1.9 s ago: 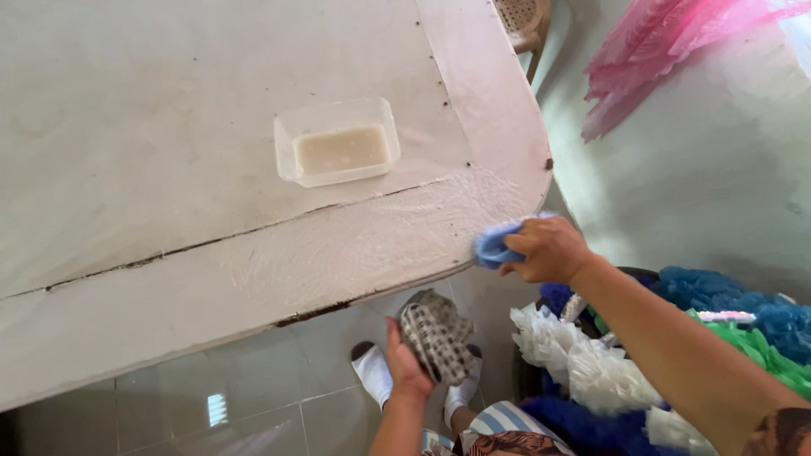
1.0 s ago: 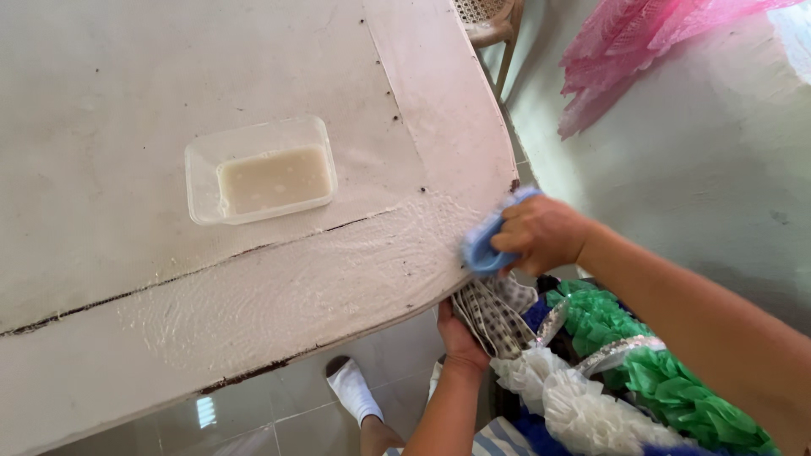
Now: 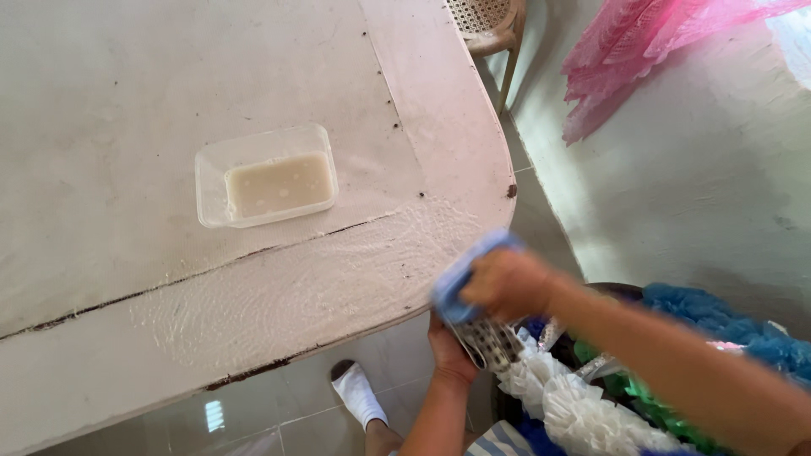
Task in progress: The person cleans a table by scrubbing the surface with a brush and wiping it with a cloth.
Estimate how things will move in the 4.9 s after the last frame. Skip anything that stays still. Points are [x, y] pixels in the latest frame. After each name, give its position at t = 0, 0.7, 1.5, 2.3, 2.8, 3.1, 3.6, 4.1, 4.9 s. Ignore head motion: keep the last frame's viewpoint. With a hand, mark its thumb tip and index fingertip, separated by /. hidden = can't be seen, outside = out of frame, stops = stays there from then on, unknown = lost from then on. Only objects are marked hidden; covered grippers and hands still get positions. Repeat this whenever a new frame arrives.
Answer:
blue scrub brush: [474, 275] [472, 270] [460, 257] [491, 267] [478, 271] [470, 265] [507, 236] [511, 224] [418, 241]
checkered cloth: [489, 339] [480, 338] [474, 333] [482, 337] [475, 334] [467, 335] [483, 324] [487, 312] [466, 327]
left hand: [434, 299]/[467, 282] [433, 301]/[462, 283] [422, 303]/[454, 285] [432, 298]/[463, 279] [428, 303]/[460, 288] [422, 306]/[453, 286] [438, 294]/[469, 278] [439, 284]/[471, 265] [414, 296]/[440, 278]
right hand: [487, 307]/[477, 302] [481, 304]/[486, 293] [468, 289]/[471, 279] [496, 280]/[505, 284] [455, 290]/[473, 283] [460, 270]/[464, 260] [488, 243]/[507, 248] [495, 220]/[511, 228] [404, 262]/[423, 241]

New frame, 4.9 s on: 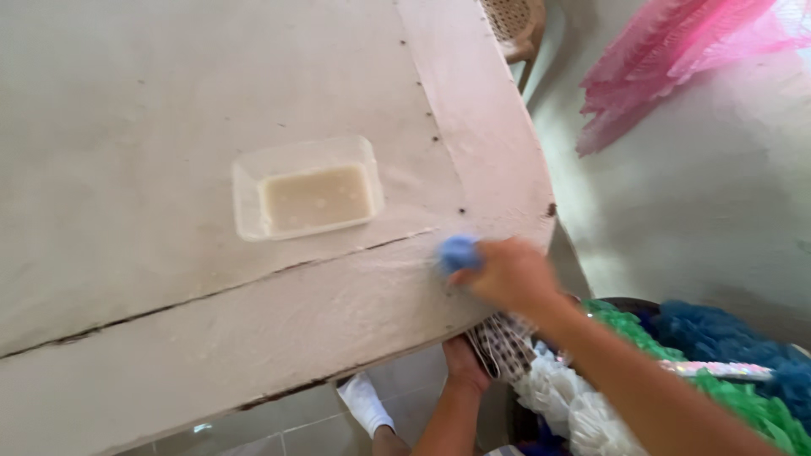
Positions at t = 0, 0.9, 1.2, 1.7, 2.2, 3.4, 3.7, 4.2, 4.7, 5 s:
blue scrub brush: [466, 258] [493, 247] [514, 254] [508, 293] [534, 292] [597, 257] [619, 254] [635, 256] [654, 253] [652, 255]
checkered cloth: [502, 345] [444, 406] [282, 455] [176, 381] [186, 356] [420, 291] [468, 269] [495, 241] [503, 220] [554, 219]
left hand: [448, 310]/[475, 293] [400, 361]/[447, 361] [211, 450]/[271, 410] [152, 347]/[114, 344] [225, 343]/[177, 304] [448, 285]/[437, 255] [496, 262]/[484, 231] [521, 230]/[510, 202] [513, 200]/[501, 179] [571, 216]/[579, 191]
right hand: [452, 280]/[471, 258] [476, 257]/[512, 253] [490, 251]/[526, 252] [484, 272]/[517, 295] [517, 274]/[537, 291] [582, 238]/[598, 257] [608, 234]/[617, 250] [628, 235]/[637, 252] [651, 234]/[664, 253] [649, 234]/[659, 252]

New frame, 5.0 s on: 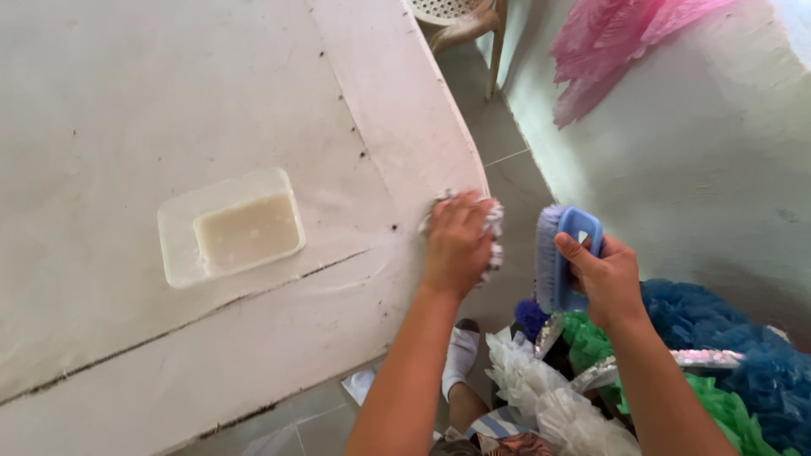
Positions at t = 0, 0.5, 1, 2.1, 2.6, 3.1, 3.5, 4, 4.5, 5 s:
blue scrub brush: [568, 258] [567, 261] [543, 283] [508, 351] [421, 358] [279, 356] [298, 288] [346, 191] [308, 191] [167, 238]
checkered cloth: [466, 232] [465, 274] [425, 324] [371, 358] [289, 399] outside outside [174, 313] [149, 327] outside
clear plastic tub of soapy water: [232, 228] [232, 228] [232, 228] [232, 228] [232, 228] [232, 228] [232, 228] [233, 250] [188, 265] [4, 327]
left hand: [483, 225]/[487, 199] [494, 296]/[492, 284] [441, 352]/[441, 338] [377, 391]/[377, 386] [301, 434]/[309, 434] outside/[68, 437] [39, 449]/[87, 400] [160, 290]/[151, 271] [135, 304]/[142, 277] outside
right hand: [563, 237]/[576, 255] [560, 238]/[575, 254] [538, 258]/[557, 280] [508, 324]/[523, 348] [421, 330]/[437, 352] [281, 319]/[305, 345] [292, 267]/[307, 269] [324, 233]/[344, 194] [298, 221]/[315, 181] [154, 264]/[179, 236]

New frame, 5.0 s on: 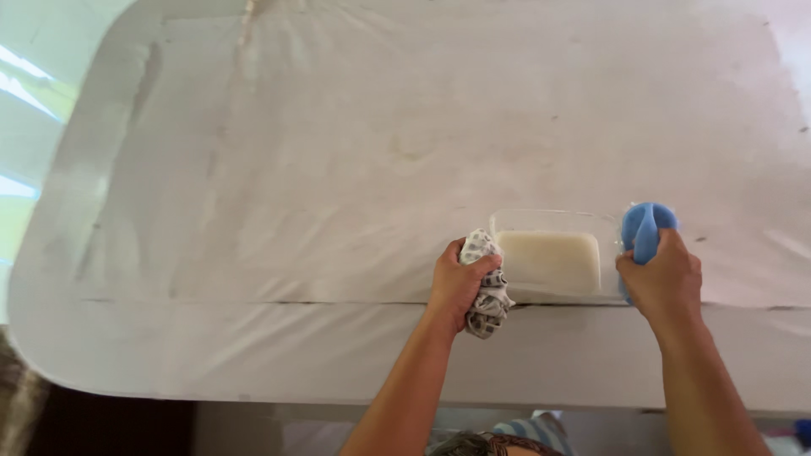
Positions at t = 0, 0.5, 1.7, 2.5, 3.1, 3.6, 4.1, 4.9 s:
blue scrub brush: [646, 241] [484, 239] [236, 183] [158, 221] [135, 195] [160, 191] [313, 220] [295, 200]
checkered cloth: [484, 284] [339, 287] [128, 261] [111, 270] [108, 281] [160, 284] [164, 282] [169, 257]
clear plastic tub of soapy water: [555, 256] [394, 256] [151, 213] [97, 164] stops
left hand: [496, 259]/[480, 241] [340, 256]/[345, 247] [122, 238]/[135, 228] [102, 248]/[113, 238] [99, 258]/[114, 248] [147, 260]/[181, 256] [157, 263]/[163, 247] [158, 238]/[165, 221]
right hand: [623, 256]/[647, 243] [462, 254]/[484, 242] [226, 201]/[241, 173] [171, 225]/[165, 218] [138, 221]/[145, 204] [139, 202]/[174, 193] [296, 216]/[323, 217] [278, 197]/[303, 198]

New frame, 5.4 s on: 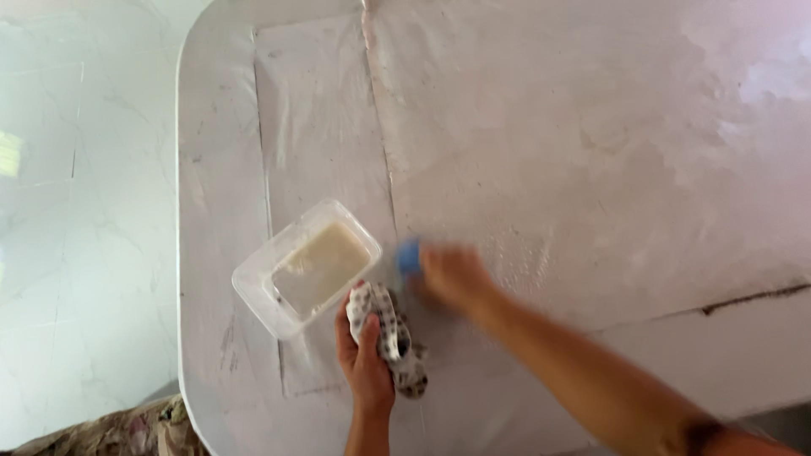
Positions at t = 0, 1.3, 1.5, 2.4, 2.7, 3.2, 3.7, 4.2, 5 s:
blue scrub brush: [416, 265] [415, 288] [447, 228] [504, 275] [550, 281] [574, 285] [595, 262] [584, 297] [454, 287]
checkered cloth: [388, 336] [381, 353] [380, 353] [397, 351] [392, 345] [388, 343] [392, 339] [396, 347] [379, 349]
left hand: [371, 318]/[357, 290] [362, 335]/[350, 307] [361, 335]/[351, 307] [380, 334]/[369, 305] [376, 335]/[362, 307] [372, 326]/[360, 299] [379, 330]/[363, 303] [380, 332]/[366, 304] [359, 338]/[349, 309]
right hand: [419, 283]/[429, 260] [402, 280]/[425, 255] [425, 226]/[452, 226] [502, 264]/[498, 285] [488, 316]/[495, 293] [561, 299]/[550, 293] [574, 277]/[590, 260] [569, 316]/[572, 298] [441, 313]/[444, 301]

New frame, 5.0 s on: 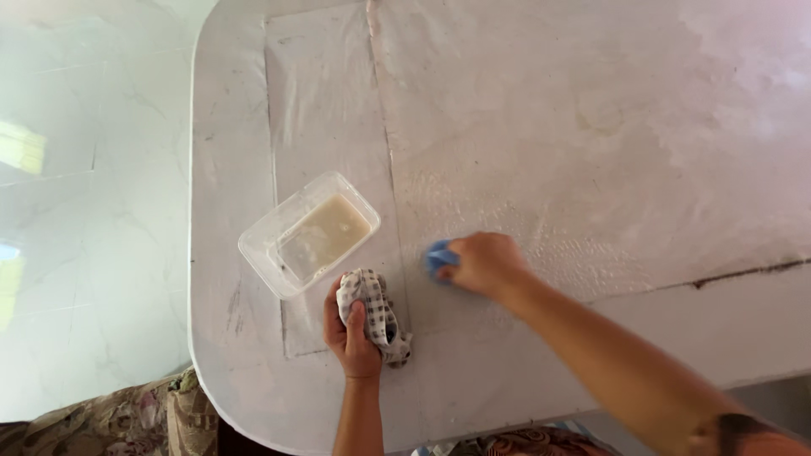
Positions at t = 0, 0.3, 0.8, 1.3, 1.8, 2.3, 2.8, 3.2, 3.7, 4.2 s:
blue scrub brush: [447, 260] [456, 255] [441, 227] [453, 281] [537, 278] [601, 229] [570, 209] [574, 203] [566, 201] [550, 197]
checkered cloth: [374, 314] [360, 321] [380, 313] [404, 305] [423, 290] [426, 300] [435, 302] [431, 308] [437, 304] [426, 298]
left hand: [354, 302]/[345, 276] [343, 311]/[334, 286] [361, 301]/[350, 278] [385, 289]/[374, 265] [407, 277]/[396, 255] [411, 287]/[398, 265] [416, 291]/[403, 267] [412, 299]/[395, 276] [417, 297]/[399, 276] [406, 288]/[388, 268]
right hand: [435, 284]/[438, 273] [450, 271]/[457, 261] [431, 241]/[440, 242] [459, 285]/[463, 277] [537, 295]/[531, 283] [582, 243]/[590, 234] [559, 223]/[574, 212] [558, 215]/[574, 201] [549, 214]/[562, 202] [525, 207]/[536, 198]

